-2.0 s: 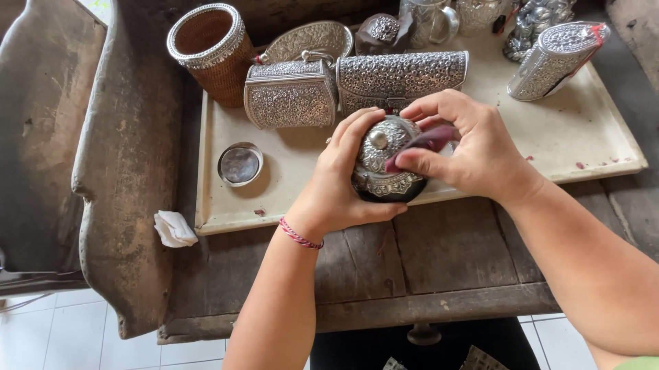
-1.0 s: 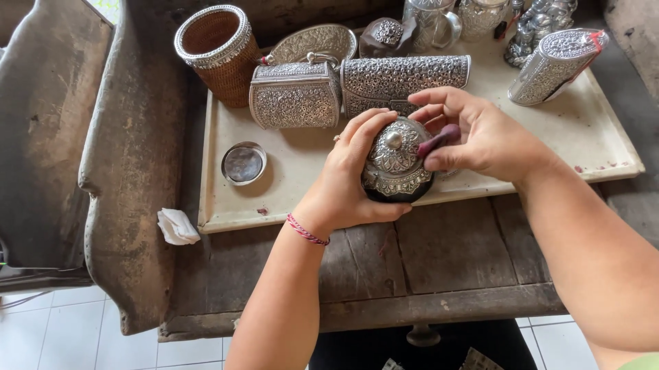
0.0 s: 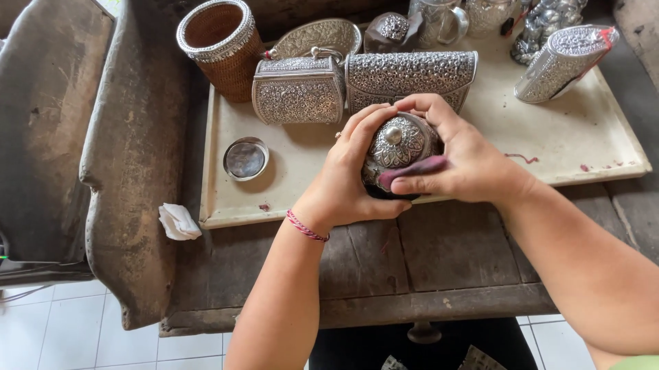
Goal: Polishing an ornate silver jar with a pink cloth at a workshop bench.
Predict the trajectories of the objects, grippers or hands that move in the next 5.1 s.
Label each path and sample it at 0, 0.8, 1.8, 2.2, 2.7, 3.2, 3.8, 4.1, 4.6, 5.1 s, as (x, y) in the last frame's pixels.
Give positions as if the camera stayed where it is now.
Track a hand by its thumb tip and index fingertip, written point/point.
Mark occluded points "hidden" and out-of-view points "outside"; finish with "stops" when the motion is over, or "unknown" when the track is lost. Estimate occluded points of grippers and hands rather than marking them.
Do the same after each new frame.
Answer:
pink polishing cloth: (411, 172) (413, 162) (423, 175) (425, 165) (415, 154) (423, 128) (425, 148) (407, 163) (408, 164) (422, 155)
left hand: (404, 204)/(394, 112) (403, 208)/(396, 114) (406, 206)/(398, 112) (405, 210)/(401, 114) (406, 209)/(402, 113) (408, 208)/(404, 113) (386, 191)/(373, 101) (409, 196)/(389, 105) (407, 201)/(394, 111) (403, 202)/(395, 112)
right hand: (395, 190)/(396, 108) (415, 163)/(421, 120) (422, 185)/(406, 110) (428, 166)/(411, 113) (418, 146)/(406, 114) (421, 119)/(417, 114) (415, 152)/(420, 108) (392, 172)/(413, 104) (394, 172)/(408, 104) (403, 156)/(413, 112)

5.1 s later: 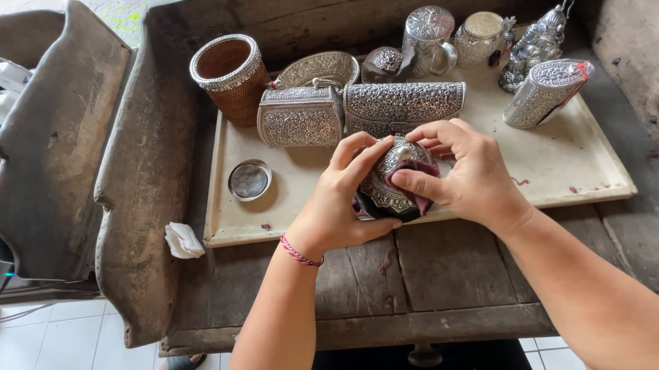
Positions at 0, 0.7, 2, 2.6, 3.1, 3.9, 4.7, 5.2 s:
pink polishing cloth: (417, 179) (435, 172) (423, 196) (413, 199) (412, 196) (437, 177) (433, 192) (431, 192)
right hand: (399, 180)/(408, 139) (422, 162)/(417, 146) (413, 217)/(402, 138) (392, 212)/(399, 133) (395, 191)/(403, 137) (428, 168)/(415, 144) (422, 194)/(407, 145) (423, 193)/(408, 141)

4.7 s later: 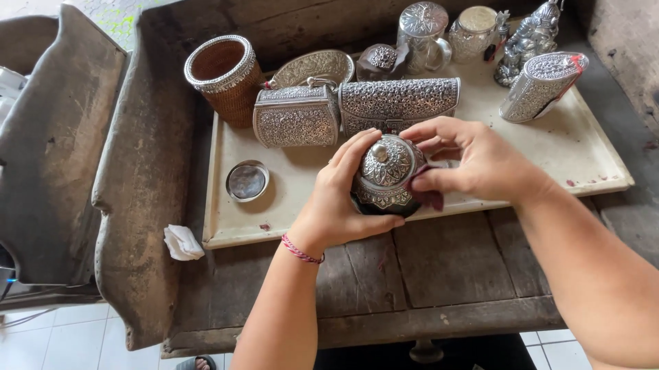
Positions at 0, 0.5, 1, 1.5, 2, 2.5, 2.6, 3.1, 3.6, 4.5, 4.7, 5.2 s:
pink polishing cloth: (428, 188) (426, 187) (427, 190) (428, 189) (431, 186) (426, 176) (423, 184) (435, 179) (402, 165) (411, 158) (417, 152) (393, 194)
right hand: (417, 190)/(401, 142) (418, 189)/(402, 138) (419, 194)/(403, 135) (420, 190)/(400, 138) (422, 184)/(401, 138) (416, 165)/(403, 140) (407, 159)/(402, 138) (410, 158)/(403, 139) (403, 167)/(407, 156) (399, 138)/(395, 136) (402, 152)/(393, 135) (381, 206)/(385, 135)

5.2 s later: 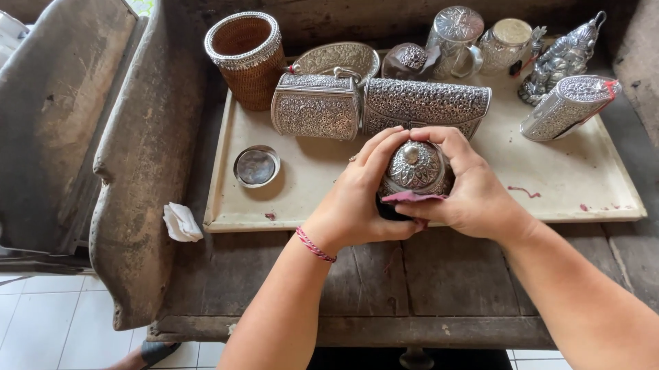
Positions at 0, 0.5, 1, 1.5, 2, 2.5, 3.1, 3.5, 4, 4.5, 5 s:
pink polishing cloth: (414, 198) (414, 198) (438, 192) (453, 176) (456, 173) (454, 171) (423, 186) (453, 183) (454, 172) (442, 192) (437, 201)
right hand: (400, 210)/(414, 137) (400, 205)/(419, 140) (425, 200)/(435, 144) (436, 171)/(435, 144) (439, 175)/(435, 144) (443, 172)/(429, 140) (430, 184)/(428, 141) (455, 176)/(429, 142) (451, 166)/(430, 144) (445, 192)/(427, 137) (441, 202)/(426, 136)

